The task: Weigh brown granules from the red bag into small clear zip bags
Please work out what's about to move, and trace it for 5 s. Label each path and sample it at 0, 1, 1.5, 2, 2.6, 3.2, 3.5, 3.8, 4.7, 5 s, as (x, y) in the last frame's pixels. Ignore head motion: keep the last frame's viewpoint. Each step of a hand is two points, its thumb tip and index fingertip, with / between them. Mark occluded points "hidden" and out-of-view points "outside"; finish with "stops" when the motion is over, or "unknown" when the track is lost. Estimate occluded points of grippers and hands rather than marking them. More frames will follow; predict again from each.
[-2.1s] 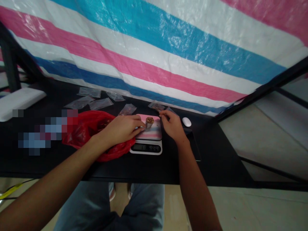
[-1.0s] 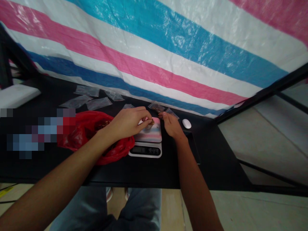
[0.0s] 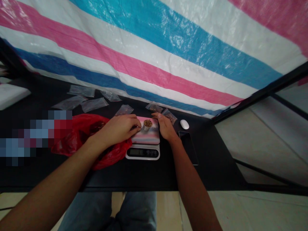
small clear zip bag: (125, 110) (125, 110) (125, 110) (125, 110) (125, 110) (125, 110) (128, 112) (126, 111) (126, 113) (131, 116)
left hand: (140, 127)/(138, 130) (146, 125)/(144, 126) (131, 142)/(135, 144) (142, 124)/(143, 125) (145, 123)/(145, 123) (136, 113)/(137, 109) (129, 117)/(132, 105) (131, 115)/(126, 104) (133, 117)/(131, 105) (136, 122)/(138, 108)
right hand: (159, 114)/(150, 115) (157, 114)/(150, 117) (157, 114)/(151, 117) (156, 114)/(151, 118) (155, 115)/(151, 120) (157, 115)/(151, 117) (157, 128)/(150, 119) (150, 130)/(148, 121) (148, 128)/(148, 123) (149, 126)/(149, 118)

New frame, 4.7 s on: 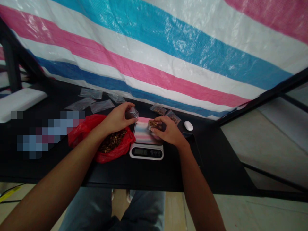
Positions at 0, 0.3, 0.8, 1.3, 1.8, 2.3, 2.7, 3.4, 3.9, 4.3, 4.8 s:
small clear plastic cup: (152, 126) (153, 122) (152, 123) (149, 123) (148, 123) (143, 120) (143, 119) (147, 117) (155, 115) (151, 124) (151, 128)
small clear zip bag: (132, 114) (137, 116) (141, 122) (140, 124) (140, 125) (137, 122) (136, 121) (134, 119) (133, 117) (130, 110) (134, 114)
left hand: (138, 118)/(136, 106) (141, 122)/(143, 109) (145, 128)/(148, 115) (147, 130)/(150, 118) (147, 131)/(150, 118) (147, 128)/(144, 122) (148, 128)/(145, 118) (147, 124)/(146, 116) (148, 123)/(145, 117) (142, 113)/(137, 108) (141, 118)/(140, 118)
right hand: (152, 129)/(152, 123) (153, 126)/(153, 119) (152, 127)/(151, 119) (152, 128)/(148, 120) (149, 127)/(148, 120) (146, 127)/(145, 115) (148, 126)/(147, 113) (151, 125)/(152, 113) (155, 123)/(157, 108) (152, 123)/(153, 115) (160, 116)/(154, 120)

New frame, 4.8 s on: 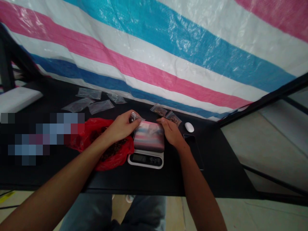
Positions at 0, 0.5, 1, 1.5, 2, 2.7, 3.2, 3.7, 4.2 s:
small clear zip bag: (135, 117) (135, 119) (145, 120) (151, 123) (151, 124) (150, 127) (148, 125) (149, 130) (150, 131)
left hand: (141, 120)/(140, 119) (140, 121)/(139, 122) (149, 122)/(148, 118) (153, 130)/(157, 120) (147, 119)/(149, 119) (150, 121)/(149, 121) (148, 119)/(147, 119) (150, 123)/(149, 125) (152, 125)/(152, 127)
right hand: (161, 118)/(154, 122) (165, 116)/(158, 117) (158, 121)/(158, 118) (160, 120)/(160, 121) (161, 120)/(161, 122) (157, 123)/(155, 125) (157, 122)/(155, 125) (157, 125)/(155, 127) (155, 127)/(154, 128)

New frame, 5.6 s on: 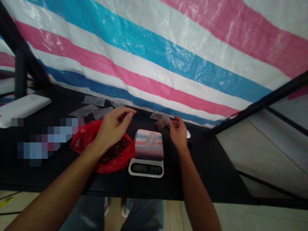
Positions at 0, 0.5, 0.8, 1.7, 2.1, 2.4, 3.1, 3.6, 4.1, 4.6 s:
left hand: (133, 113)/(136, 113) (98, 129)/(92, 114) (100, 130)/(101, 112) (110, 150)/(123, 144) (115, 138)/(118, 137) (114, 131)/(113, 133) (113, 129)/(114, 131) (124, 127)/(125, 129) (156, 133)/(159, 135) (154, 136)/(158, 136)
right hand: (170, 122)/(173, 116) (168, 121)/(165, 121) (166, 122)/(163, 122) (162, 125)/(159, 125) (161, 125)/(158, 126) (160, 126)/(157, 126) (160, 126)/(157, 127) (161, 125)/(158, 126) stops

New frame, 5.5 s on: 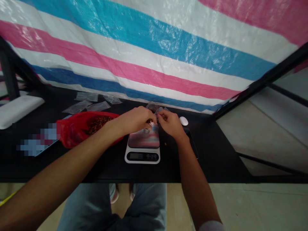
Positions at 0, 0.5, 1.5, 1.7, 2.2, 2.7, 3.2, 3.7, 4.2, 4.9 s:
left hand: (150, 129)/(155, 125) (150, 126)/(155, 126) (145, 124)/(154, 130) (145, 124)/(154, 130) (146, 126)/(154, 130) (148, 124)/(155, 130) (144, 124)/(158, 130) (146, 120)/(153, 123) (107, 135)/(115, 131) (113, 134)/(115, 135)
right hand: (158, 116)/(156, 118) (157, 116)/(155, 119) (166, 129)/(164, 130) (168, 134)/(165, 136) (168, 138)/(166, 143) (166, 144)/(164, 143) (166, 141)/(161, 140) (163, 140)/(161, 139) (162, 138)/(161, 137) (162, 121)/(161, 121)

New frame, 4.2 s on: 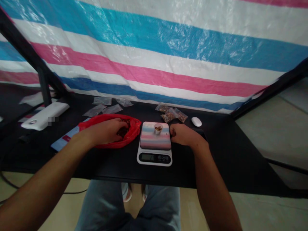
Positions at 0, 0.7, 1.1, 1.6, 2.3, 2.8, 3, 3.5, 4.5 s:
left hand: (120, 136)/(127, 132) (126, 135)/(127, 136) (122, 130)/(127, 132) (142, 123)/(146, 124) (159, 127)/(164, 131) (153, 121)/(158, 124) (149, 120)/(153, 121) (151, 118)/(154, 120) (154, 118)/(155, 118)
right hand: (173, 139)/(172, 138) (173, 122)/(172, 122) (173, 125)/(170, 127) (158, 123)/(158, 126) (166, 117)/(164, 118) (168, 137)/(168, 136) (168, 136)/(169, 138) (161, 124)/(160, 128) (155, 144)/(154, 146)

